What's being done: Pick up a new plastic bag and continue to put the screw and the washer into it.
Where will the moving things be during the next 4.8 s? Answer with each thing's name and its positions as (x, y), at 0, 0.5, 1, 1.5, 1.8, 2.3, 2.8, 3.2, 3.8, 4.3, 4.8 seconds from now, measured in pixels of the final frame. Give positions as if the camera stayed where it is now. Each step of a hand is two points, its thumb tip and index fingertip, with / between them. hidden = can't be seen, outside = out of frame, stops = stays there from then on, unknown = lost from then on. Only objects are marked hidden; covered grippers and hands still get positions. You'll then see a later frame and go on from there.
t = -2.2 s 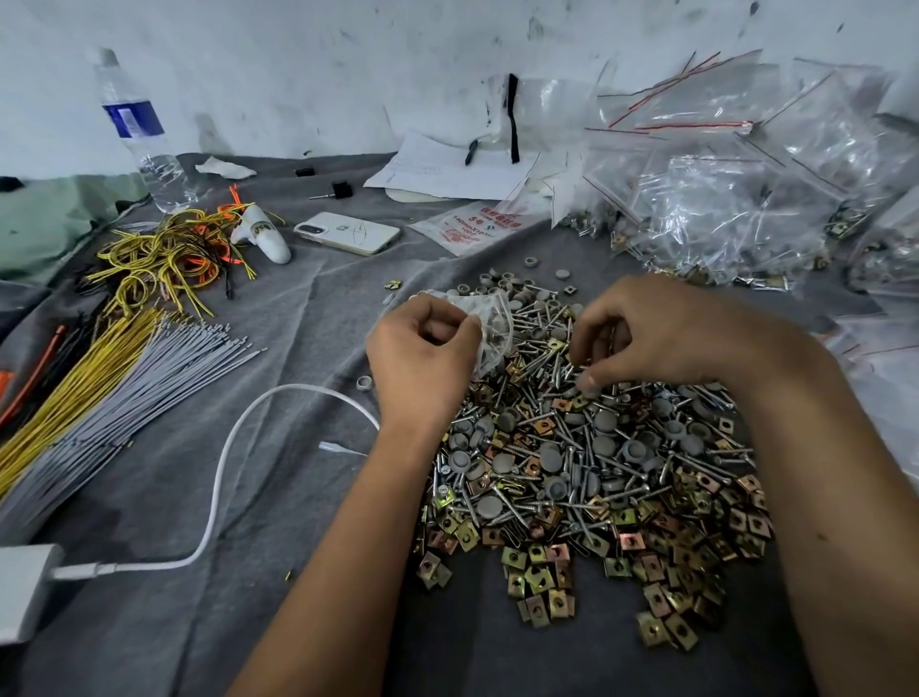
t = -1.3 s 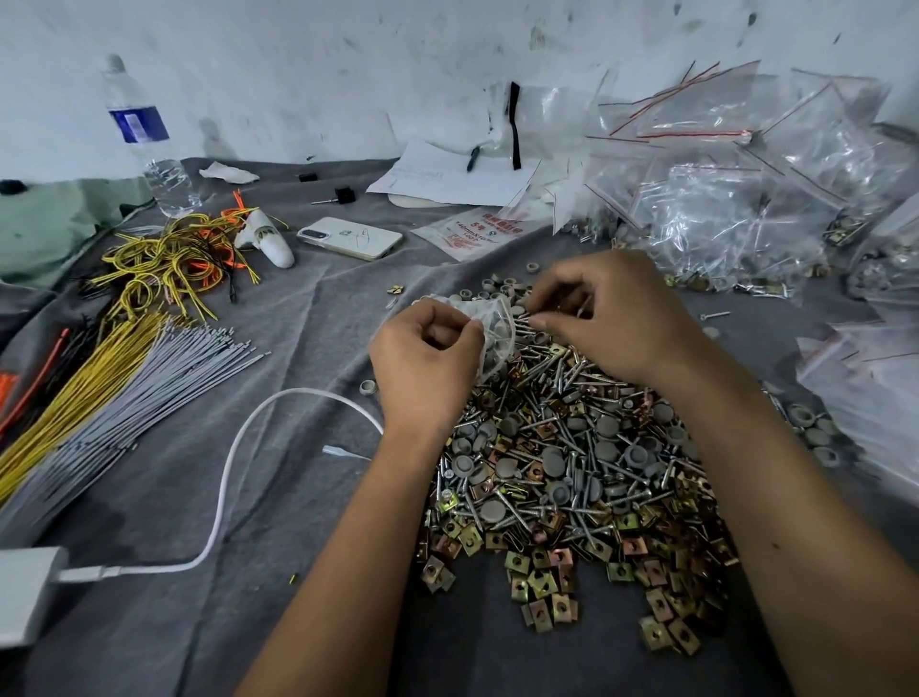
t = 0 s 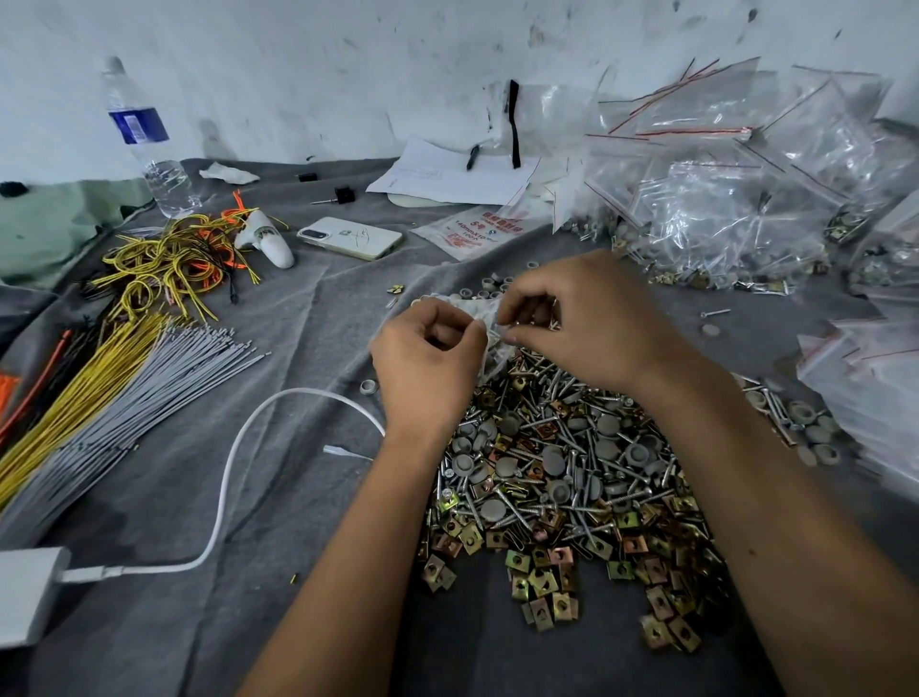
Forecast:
silver screw: hidden (555, 365) (509, 335) hidden hidden hidden hidden hidden hidden hidden hidden
silver screw: hidden hidden hidden hidden (550, 380) (505, 320) hidden hidden hidden hidden hidden
silver screw: hidden hidden hidden hidden hidden hidden hidden (549, 384) (551, 331) (511, 307) hidden
left hand: (476, 323)/(476, 333) (471, 323)/(474, 337) (474, 321)/(475, 333) (470, 321)/(471, 333) (462, 316)/(464, 328) (468, 316)/(467, 328) (457, 314)/(458, 324) (454, 317)/(456, 323) (463, 319)/(464, 328) stops
right hand: (500, 340)/(495, 323) (554, 375)/(544, 362) (524, 327)/(527, 321) (522, 321)/(518, 307) (548, 378)/(555, 375) (509, 320)/(504, 314) (536, 361)/(530, 350) (542, 380)/(555, 379) (536, 307)/(544, 322) (524, 300)/(522, 292) (543, 395)/(546, 394)

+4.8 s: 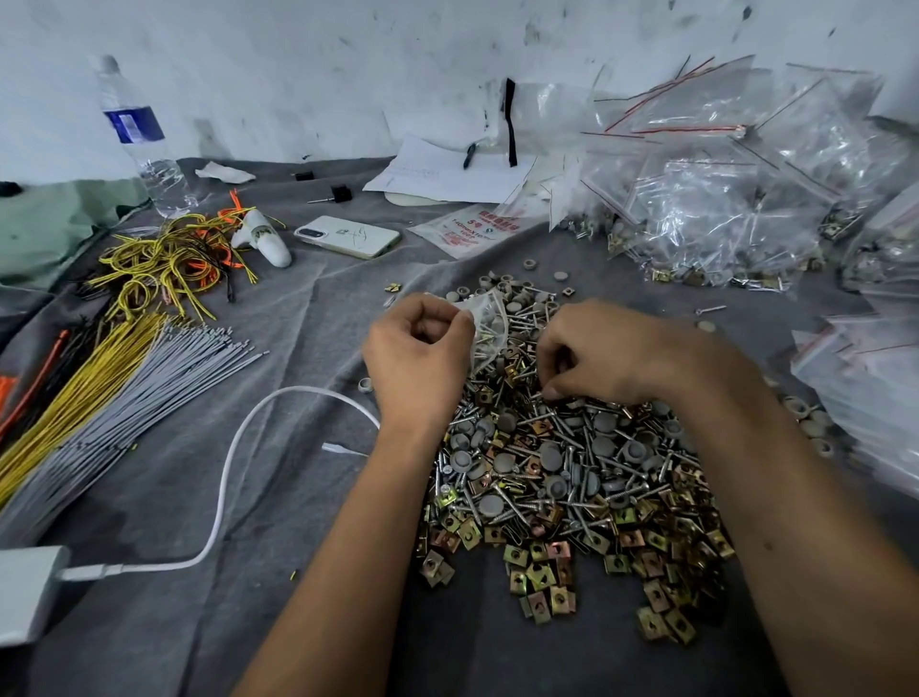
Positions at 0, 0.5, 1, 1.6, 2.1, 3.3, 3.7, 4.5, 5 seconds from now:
small clear zip bag: (485, 326) (483, 324) (497, 334) (505, 314) (472, 287) (478, 314) (493, 319) (509, 331) (516, 335)
silver screw: (543, 395) (491, 327) hidden hidden hidden hidden hidden hidden hidden
square brass clip washer: hidden hidden hidden hidden hidden hidden (534, 313) (517, 344) (524, 350)
left hand: (462, 314)/(465, 324) (462, 314)/(463, 323) (479, 313)/(474, 323) (418, 265)/(500, 296) (436, 284)/(449, 273) (448, 316)/(454, 312) (467, 340)/(488, 293) (505, 332)/(510, 320) (540, 365)/(519, 359)
right hand: (540, 391)/(543, 391) (493, 332)/(493, 319) (521, 345)/(497, 326) (508, 276)/(512, 259) (518, 274)/(511, 264) (513, 363)/(516, 359) (532, 317)/(527, 317) (523, 356)/(520, 337) (524, 353)/(525, 348)

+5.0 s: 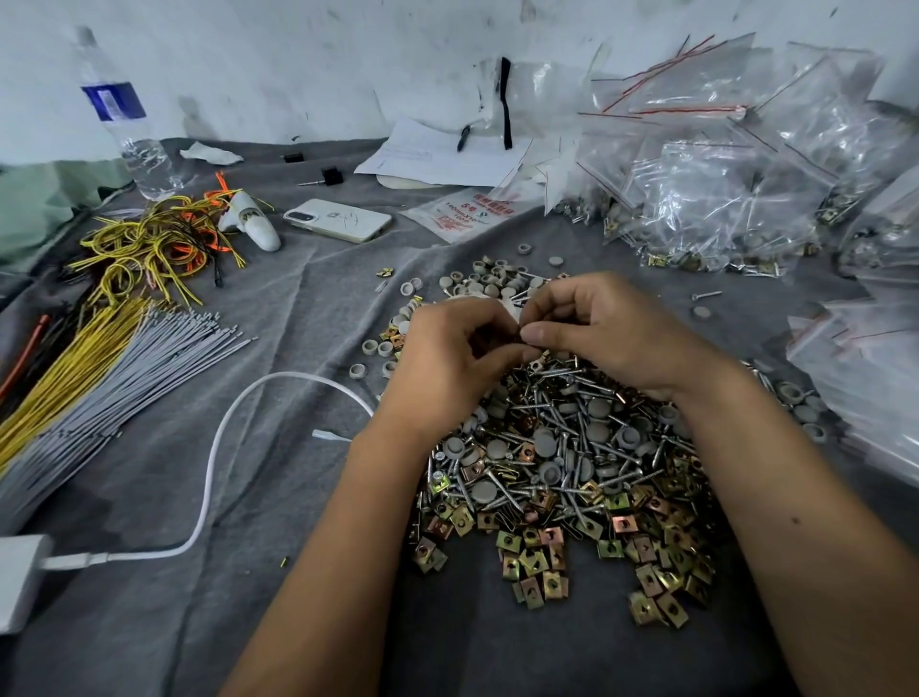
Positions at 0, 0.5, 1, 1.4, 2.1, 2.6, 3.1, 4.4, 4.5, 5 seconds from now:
small clear zip bag: (510, 319) (507, 340) (510, 333) (506, 317) (495, 305) (482, 298) (481, 298) (508, 325) (506, 319) (445, 293)
square brass clip washer: (518, 335) (538, 288) (533, 305) (514, 321) hidden hidden hidden hidden hidden hidden
left hand: (534, 350)/(513, 344) (499, 339)/(514, 313) (507, 328)/(470, 319) (486, 295)/(463, 292) (475, 297)/(459, 295) (460, 293)/(451, 289) (457, 292)/(448, 292) (487, 304)/(498, 293) (485, 303)/(497, 294) (418, 280)/(431, 269)
right hand: (518, 338)/(519, 333) (552, 284)/(550, 278) (538, 303)/(540, 305) (533, 308)/(528, 291) (535, 324)/(537, 310) (514, 367)/(511, 343) (505, 397)/(509, 380) (507, 319)/(517, 312) (513, 304)/(514, 292) (523, 346)/(524, 333)

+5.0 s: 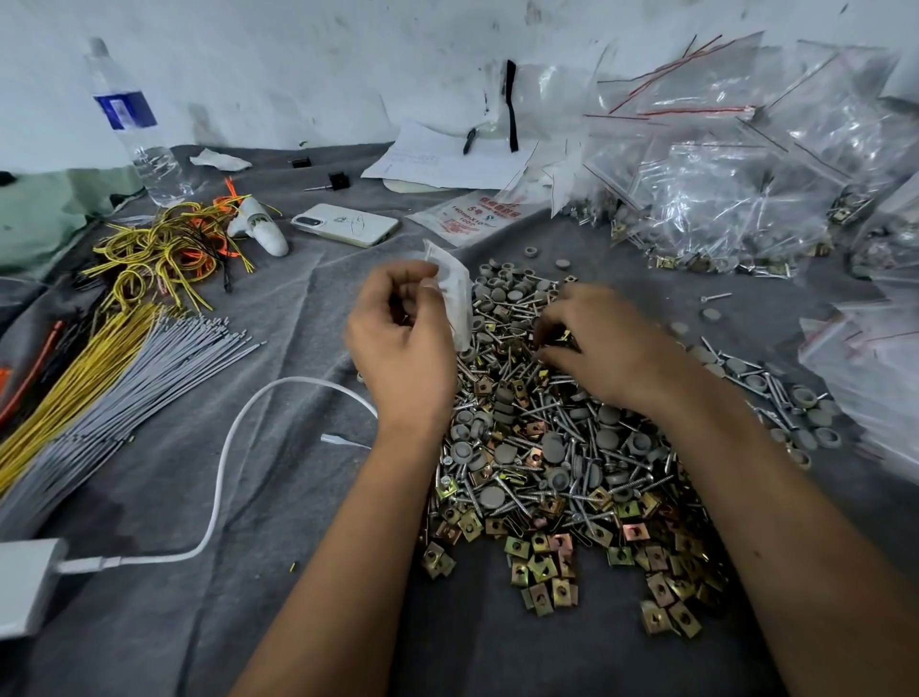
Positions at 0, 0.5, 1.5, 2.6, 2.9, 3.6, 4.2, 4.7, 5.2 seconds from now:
small clear zip bag: (452, 297) (469, 299) (519, 337) (488, 306) (489, 308) (517, 352) (526, 363) (529, 359) (533, 353)
square brass clip washer: hidden (532, 342) (527, 281) hidden hidden hidden hidden hidden hidden
square brass clip washer: hidden hidden hidden hidden (535, 350) (527, 322) (526, 319) (542, 309) (550, 305)
left hand: (425, 285)/(438, 274) (441, 292)/(458, 277) (506, 315)/(489, 288) (455, 300)/(478, 286) (456, 299)/(479, 287) (519, 313)/(520, 331) (533, 324)/(524, 326) (533, 313)/(523, 317) (528, 306)/(530, 306)
right hand: (530, 349)/(531, 336) (526, 333)/(544, 345) (531, 287)/(537, 283) (529, 374)/(543, 366) (527, 357)/(530, 350) (524, 337)/(528, 313) (536, 319)/(530, 305) (554, 320)/(548, 300) (565, 310)/(559, 295)

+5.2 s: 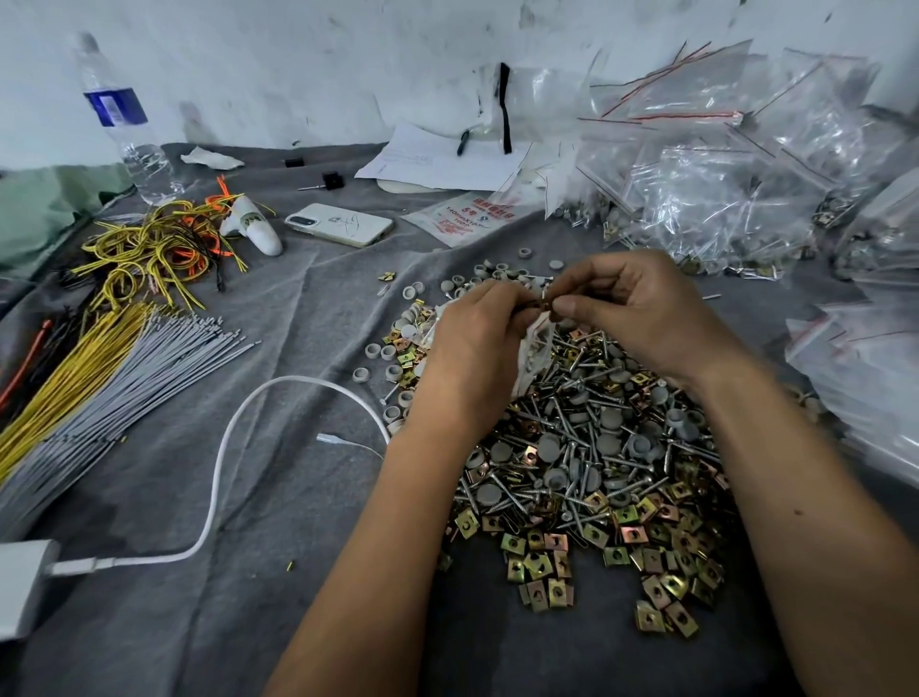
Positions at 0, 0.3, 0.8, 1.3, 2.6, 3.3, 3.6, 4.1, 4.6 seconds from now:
small clear zip bag: (528, 352) (499, 342) (526, 334) (511, 332) (448, 289) (356, 301) (334, 288) (376, 349) (479, 337)
square brass clip washer: hidden hidden hidden hidden hidden (562, 296) (545, 307) (509, 303) hidden
left hand: (524, 306)/(526, 306) (431, 317)/(431, 307) (518, 331)/(510, 343) (493, 303)/(501, 311) (416, 258)/(422, 266) (294, 266)/(302, 266) (280, 230)/(283, 229) (484, 318)/(477, 323) (464, 296)/(467, 307)
right hand: (560, 310)/(554, 295) (572, 344)/(565, 329) (570, 285)/(574, 274) (528, 339)/(518, 326) (572, 352)/(574, 343) (561, 308)/(560, 285) (544, 324)/(551, 301) (521, 317)/(520, 302) (504, 327)/(500, 316)

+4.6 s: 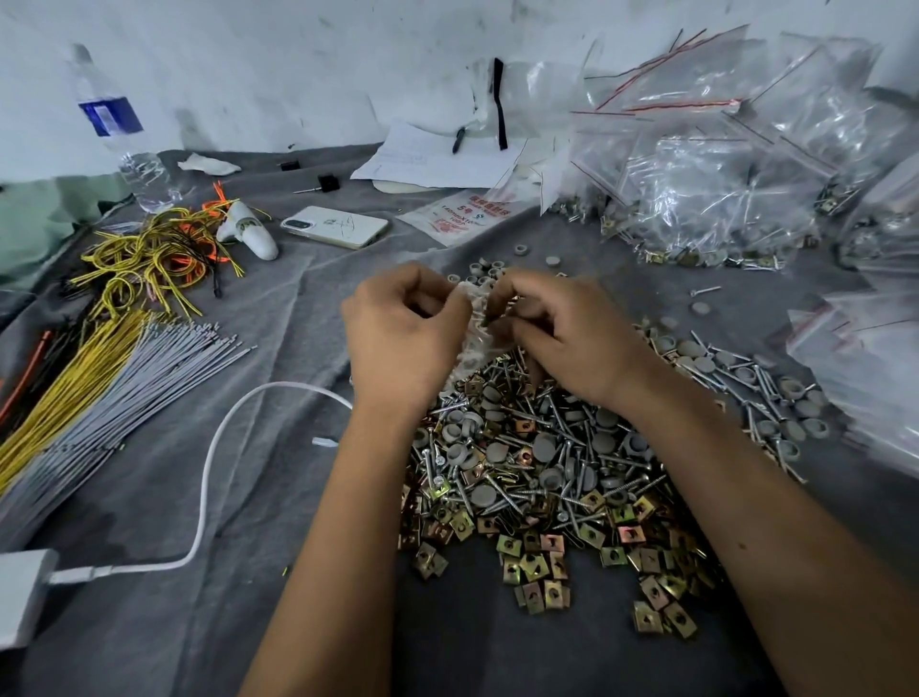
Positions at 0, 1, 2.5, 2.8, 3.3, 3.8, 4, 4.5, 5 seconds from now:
small clear zip bag: (471, 338) (406, 292) (460, 278) (522, 329) (519, 322) (514, 340) (515, 347) stops
left hand: (455, 296)/(458, 307) (359, 281)/(366, 283) (354, 250)/(413, 251) (499, 313)/(507, 315) (477, 279)/(499, 280) (484, 275)/(464, 260) (497, 294)/(485, 296) (493, 308)/(488, 307) (492, 307)/(487, 311)
right hand: (497, 326)/(492, 316) (473, 325)/(459, 315) (494, 209)/(479, 217) (552, 258)/(539, 247) (547, 231)/(539, 236) (518, 269)/(519, 258) (505, 289)/(506, 281) (516, 285)/(516, 284) (526, 282)/(526, 275)

